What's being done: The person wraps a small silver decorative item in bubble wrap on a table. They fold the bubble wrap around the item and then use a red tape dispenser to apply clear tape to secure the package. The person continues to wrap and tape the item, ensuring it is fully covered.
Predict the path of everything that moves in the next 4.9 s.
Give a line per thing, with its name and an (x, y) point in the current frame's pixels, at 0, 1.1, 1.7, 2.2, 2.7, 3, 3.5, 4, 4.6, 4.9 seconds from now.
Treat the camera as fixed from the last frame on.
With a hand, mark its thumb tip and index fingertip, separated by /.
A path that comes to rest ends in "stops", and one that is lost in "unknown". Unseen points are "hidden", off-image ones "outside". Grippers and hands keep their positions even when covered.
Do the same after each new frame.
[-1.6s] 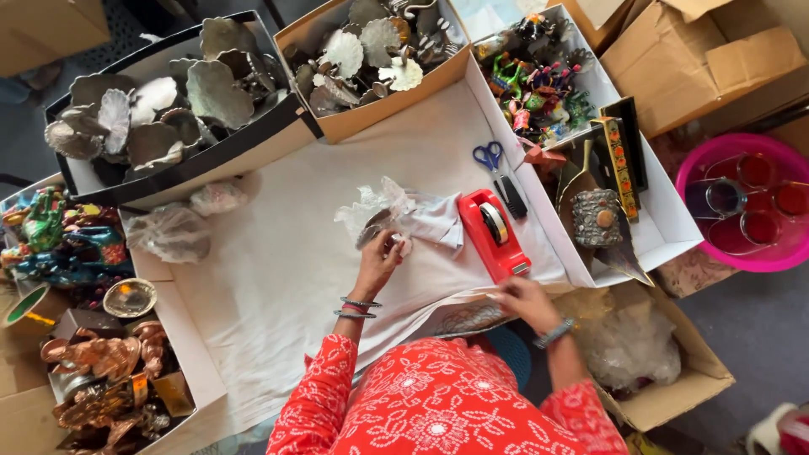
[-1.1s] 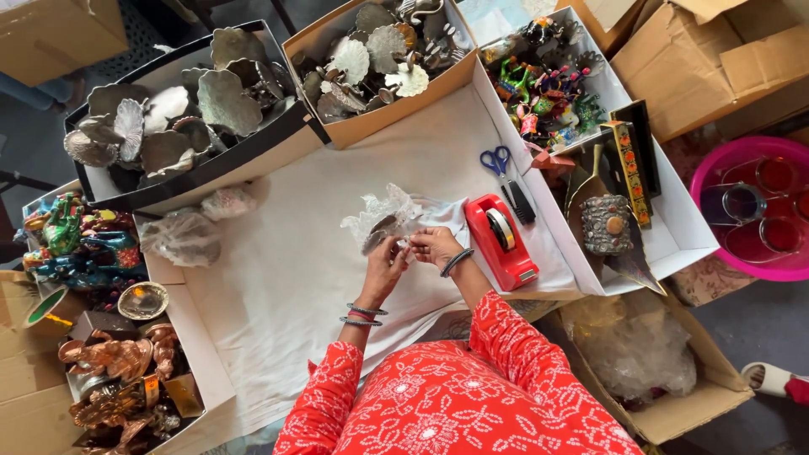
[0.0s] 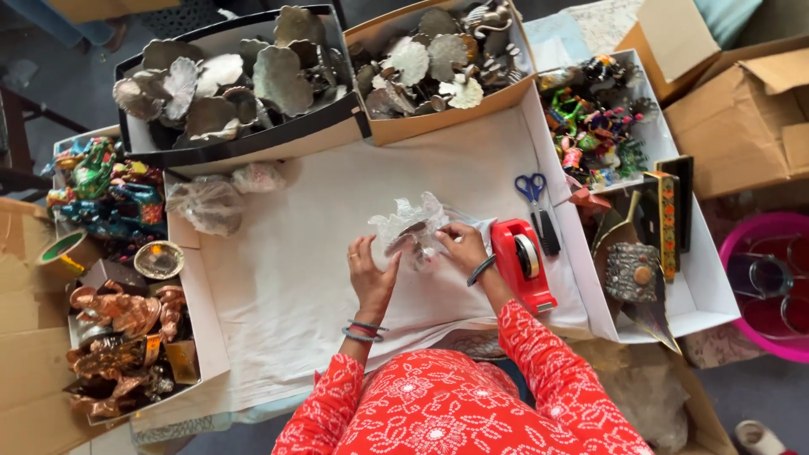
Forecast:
left hand: (398, 253)/(372, 235) (382, 222)/(382, 219) (388, 220)/(403, 225) (405, 236)/(405, 225) (406, 238)/(403, 224) (403, 232)/(393, 209) (390, 247)/(380, 236) (395, 229)/(392, 228) (398, 230)/(396, 219) (397, 229)/(405, 224)
right hand: (437, 234)/(439, 232) (425, 211)/(420, 202) (409, 231)/(404, 216) (412, 233)/(401, 197) (409, 218)/(406, 217) (409, 226)/(406, 222) stops

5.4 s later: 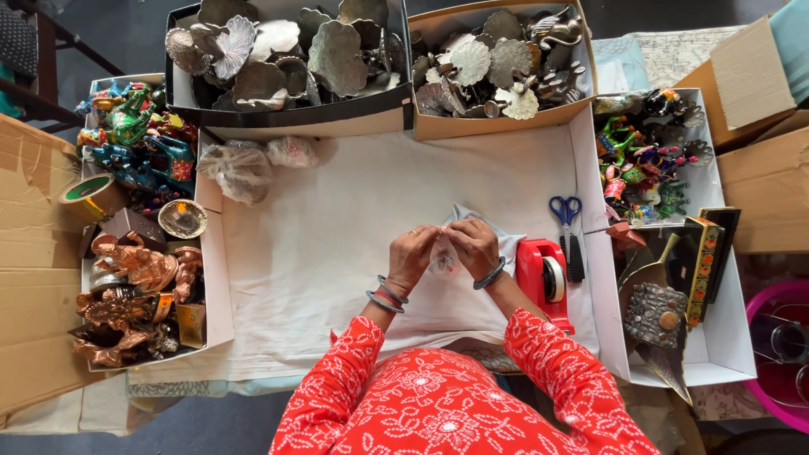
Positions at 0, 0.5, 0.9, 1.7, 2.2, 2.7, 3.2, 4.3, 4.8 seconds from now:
small silver ornament in bubble wrap: (442, 248) (451, 246) (449, 249) (451, 249) (460, 248) (476, 249) (478, 250) (469, 248) (462, 249)
left hand: (434, 236)/(436, 230) (437, 238)/(440, 229) (437, 239)/(440, 230) (440, 236)/(442, 230) (446, 236)/(448, 230) (464, 232)/(463, 230) (465, 232)/(465, 230) (457, 234)/(456, 232) (458, 234)/(456, 234)
right hand: (447, 235)/(444, 228) (468, 240)/(463, 222) (453, 235)/(455, 226) (451, 236)/(457, 231) (575, 305)/(579, 302) (583, 316)/(586, 316) (593, 334)/(586, 338) (484, 257)/(491, 252) (477, 236)/(478, 236)

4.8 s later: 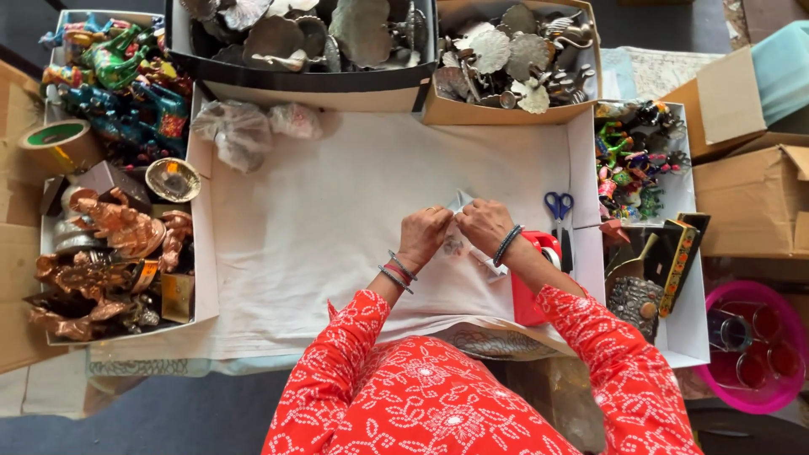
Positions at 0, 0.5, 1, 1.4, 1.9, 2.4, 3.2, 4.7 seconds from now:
small silver ornament in bubble wrap: (451, 235) (452, 234) (454, 233) (455, 233) (457, 229) (455, 226) (457, 228) (470, 245)
left hand: (450, 219)/(448, 220) (448, 217)/(446, 220) (449, 218)/(446, 222) (449, 218)/(446, 222) (449, 220)/(447, 222) (445, 218)/(449, 210) (447, 219)/(447, 210) (456, 236)/(455, 234)
right hand: (466, 224)/(466, 224) (462, 215)/(467, 219) (468, 212)/(465, 207) (464, 209)/(464, 209) (462, 199)/(458, 196) (455, 210)/(448, 207) (485, 185)/(483, 184) (578, 331)/(580, 327)

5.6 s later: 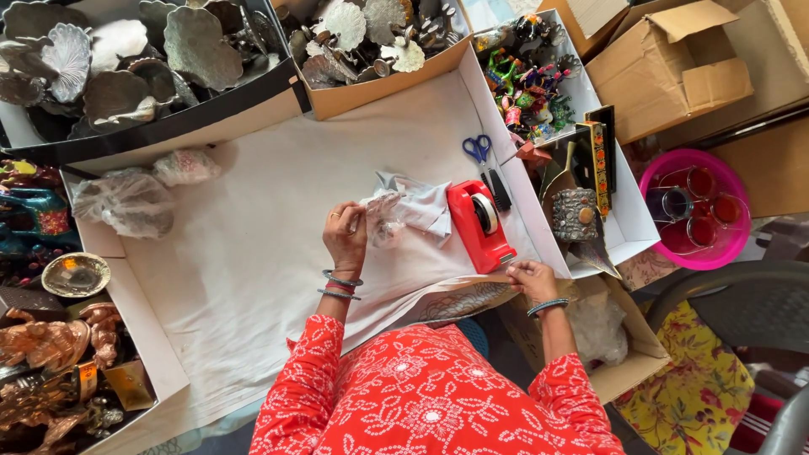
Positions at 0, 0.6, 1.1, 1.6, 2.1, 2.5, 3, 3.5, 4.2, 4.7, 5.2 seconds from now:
small silver ornament in bubble wrap: (382, 216) (372, 218) (371, 210) (372, 210) (371, 214) (368, 217) (367, 213) (368, 214) (366, 217) (363, 220) (370, 221)
left hand: (364, 211)/(362, 210) (358, 216)/(357, 215) (358, 212)/(356, 212) (357, 212)/(355, 208) (355, 207)/(355, 207) (354, 207)/(353, 208) (352, 218)/(354, 206) (362, 218)/(342, 197) (326, 234)/(324, 225) (367, 248)/(361, 229) (361, 231)/(344, 203)
right hand: (511, 267)/(511, 266) (435, 221)/(436, 220) (364, 187)/(371, 189) (365, 189)/(371, 189) (367, 195)/(372, 190) (365, 204)/(367, 194) (371, 204)/(364, 187) (383, 203)/(382, 188) (388, 235)/(394, 213) (384, 229)/(386, 209) (469, 233)/(470, 228)

